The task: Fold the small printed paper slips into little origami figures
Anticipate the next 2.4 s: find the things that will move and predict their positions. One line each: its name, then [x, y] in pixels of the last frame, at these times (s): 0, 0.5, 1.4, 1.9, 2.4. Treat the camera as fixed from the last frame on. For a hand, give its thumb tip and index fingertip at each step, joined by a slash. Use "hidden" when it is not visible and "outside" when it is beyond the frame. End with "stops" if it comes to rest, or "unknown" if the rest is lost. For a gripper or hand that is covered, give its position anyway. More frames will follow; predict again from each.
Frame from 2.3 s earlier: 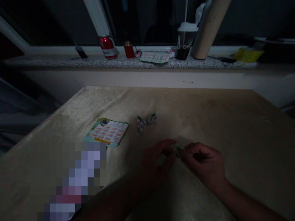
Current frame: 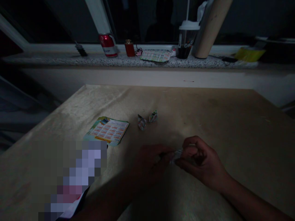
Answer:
green and white folded paper slip: [176, 156] [174, 152] [185, 155] [185, 165] [185, 170]
left hand: [173, 156]/[175, 160] [179, 164]/[179, 148] [177, 165]/[180, 151] [184, 169]/[183, 164] [183, 168]/[176, 166]
right hand: [177, 162]/[184, 152] [178, 157]/[176, 154] [181, 155]/[185, 153] [182, 166]/[175, 157] [178, 169]/[184, 164]

